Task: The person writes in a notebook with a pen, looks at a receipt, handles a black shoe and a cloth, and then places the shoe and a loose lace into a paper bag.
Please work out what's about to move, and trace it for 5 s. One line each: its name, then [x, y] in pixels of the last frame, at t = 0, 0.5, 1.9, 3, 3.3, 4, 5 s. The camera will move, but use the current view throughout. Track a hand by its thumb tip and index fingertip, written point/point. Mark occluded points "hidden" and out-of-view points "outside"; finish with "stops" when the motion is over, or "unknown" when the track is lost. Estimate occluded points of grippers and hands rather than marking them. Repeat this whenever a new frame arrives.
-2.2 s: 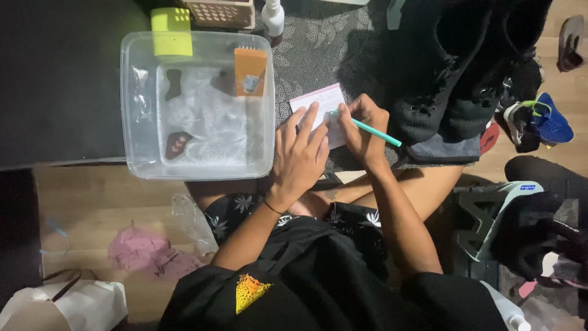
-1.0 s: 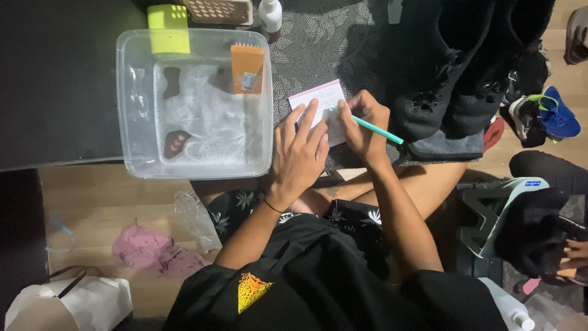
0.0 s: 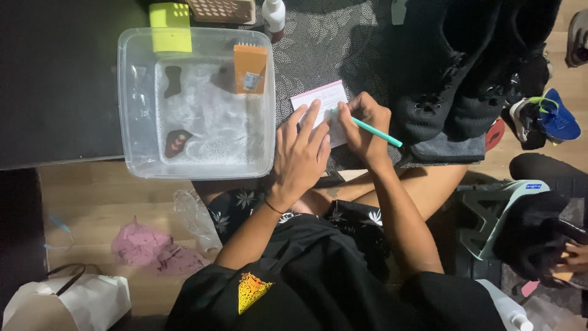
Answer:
teal pen: [367, 128] [371, 129] [375, 129] [374, 129] [375, 128] [378, 128] [367, 74]
right hand: [340, 103]/[344, 115] [345, 103]/[347, 114] [353, 101]/[353, 115] [353, 100]/[353, 114] [354, 99]/[355, 113] [361, 99]/[358, 112] [349, 107]/[355, 118]

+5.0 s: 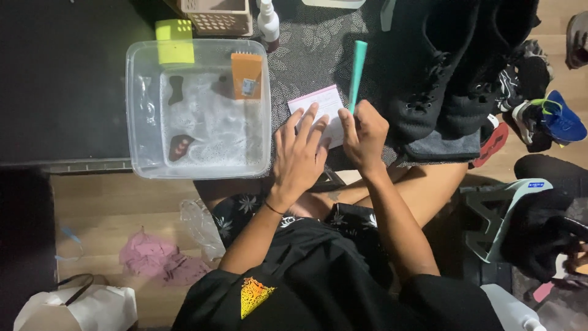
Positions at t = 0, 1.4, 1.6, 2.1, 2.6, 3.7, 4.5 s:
teal pen: [356, 77] [341, 67] [344, 62] stops
left hand: [329, 139]/[328, 121] [326, 138]/[329, 119] [325, 138]/[328, 117] [327, 137]/[322, 113] [326, 134]/[322, 113] [311, 130]/[310, 106] [306, 127]/[304, 104]
right hand: [342, 109]/[348, 120] [344, 101]/[353, 76] [347, 110]/[351, 78] [353, 105]/[350, 80] [338, 123]/[336, 96] [371, 108]/[362, 81] [332, 125]/[332, 108]

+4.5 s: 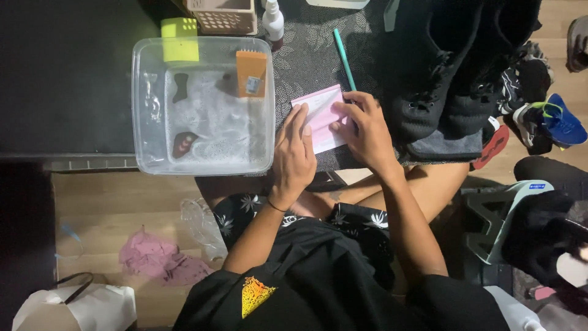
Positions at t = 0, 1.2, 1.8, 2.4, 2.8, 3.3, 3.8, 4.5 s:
pink-edged receipt notepad: [322, 119] [324, 120] [330, 122] [340, 134] [351, 132] [347, 149] [342, 149] [352, 144]
left hand: [307, 128]/[306, 105] [325, 134]/[314, 116] [318, 142]/[288, 99] [318, 132]/[319, 123] [327, 138]/[328, 131] [328, 147]/[327, 152] [325, 128]/[333, 129] [330, 133]/[345, 120]
right hand: [333, 125]/[333, 109] [345, 113]/[343, 86] [354, 117]/[361, 112] [379, 133]/[381, 118] [374, 128]/[383, 95] [389, 97]/[393, 93] [378, 144]/[373, 130] [368, 143]/[359, 136]

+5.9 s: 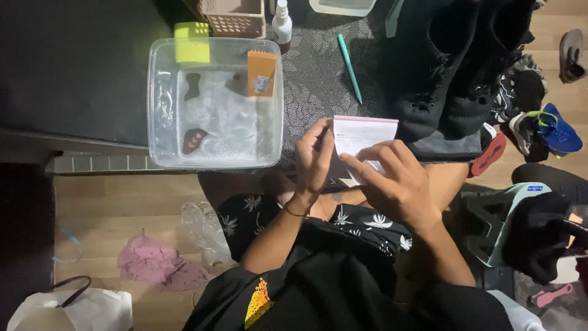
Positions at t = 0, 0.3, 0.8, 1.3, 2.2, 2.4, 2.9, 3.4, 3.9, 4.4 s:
teal pen: [350, 69] [350, 69] [350, 69] [350, 69] hidden hidden hidden [359, 46] [353, 59] [361, 41]
pink-edged receipt notepad: [364, 147] [367, 142] [361, 127] [366, 132] [342, 65] [328, 49] [322, 56] stops
left hand: [332, 129]/[344, 128] [333, 128]/[348, 125] [327, 126]/[337, 115] [326, 123]/[338, 114] [333, 134]/[308, 105] [331, 137]/[312, 108] [334, 137]/[315, 109] [337, 139]/[321, 111] stops
right hand: [357, 165]/[344, 157] [361, 165]/[350, 154] [393, 148]/[387, 144] [385, 142]/[394, 136] [356, 76]/[354, 69] [341, 59]/[341, 47] [358, 69]/[355, 57] [358, 66]/[361, 47] [359, 69]/[363, 44] [352, 68]/[357, 53]

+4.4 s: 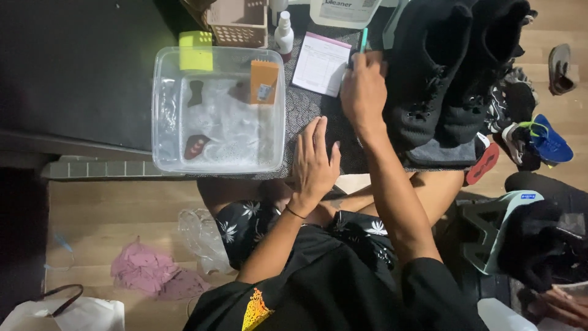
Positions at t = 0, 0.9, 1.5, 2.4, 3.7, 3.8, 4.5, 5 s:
black lace-up sneaker: [430, 76] [430, 76] [430, 76] [349, 144] [332, 147] stops
black lace-up sneaker: [481, 74] [481, 74] [481, 74] [481, 74] [491, 53] [497, 47] [440, 22] [439, 25]
left hand: [336, 145]/[324, 118] [336, 145]/[324, 119] [338, 145]/[325, 120] [325, 137]/[326, 129] [304, 133]/[333, 122] stops
right hand: [351, 76]/[356, 61] [334, 86]/[342, 53] [411, 82]/[435, 71] [351, 143]/[373, 139] [462, 83]/[501, 63] [471, 65]/[522, 39] outside [480, 42]/[507, 19]

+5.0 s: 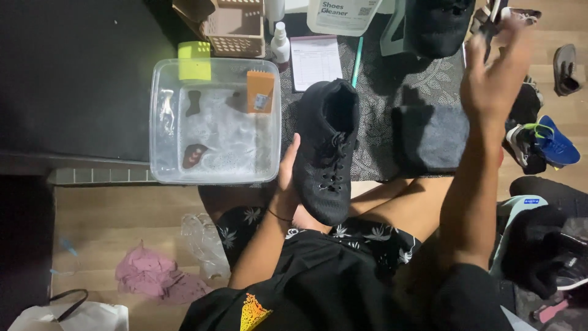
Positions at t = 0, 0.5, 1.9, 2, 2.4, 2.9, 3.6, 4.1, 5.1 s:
black lace-up sneaker: [327, 151] [323, 154] [330, 138] [330, 138] [330, 137] [330, 137] [330, 135] [331, 133] [359, 141]
folded grey and yellow cloth: [430, 140] [428, 142] [413, 142] [411, 141] [417, 145] [414, 138] [428, 136] [434, 131] [434, 131]
left hand: [299, 136]/[329, 123] [294, 137]/[328, 129] [298, 112]/[333, 112] [297, 113]/[331, 112] [294, 114]/[331, 109] [297, 120]/[335, 112] [296, 117]/[325, 113] [297, 114]/[323, 114] [332, 131]/[340, 112]
right hand: [478, 41]/[503, 17] [446, 135]/[450, 109] [408, 158]/[425, 122] [401, 174]/[417, 131] [455, 132]/[448, 127] [427, 154]/[424, 144] [438, 122]/[449, 105] [420, 154]/[417, 138] [361, 154]/[368, 128]

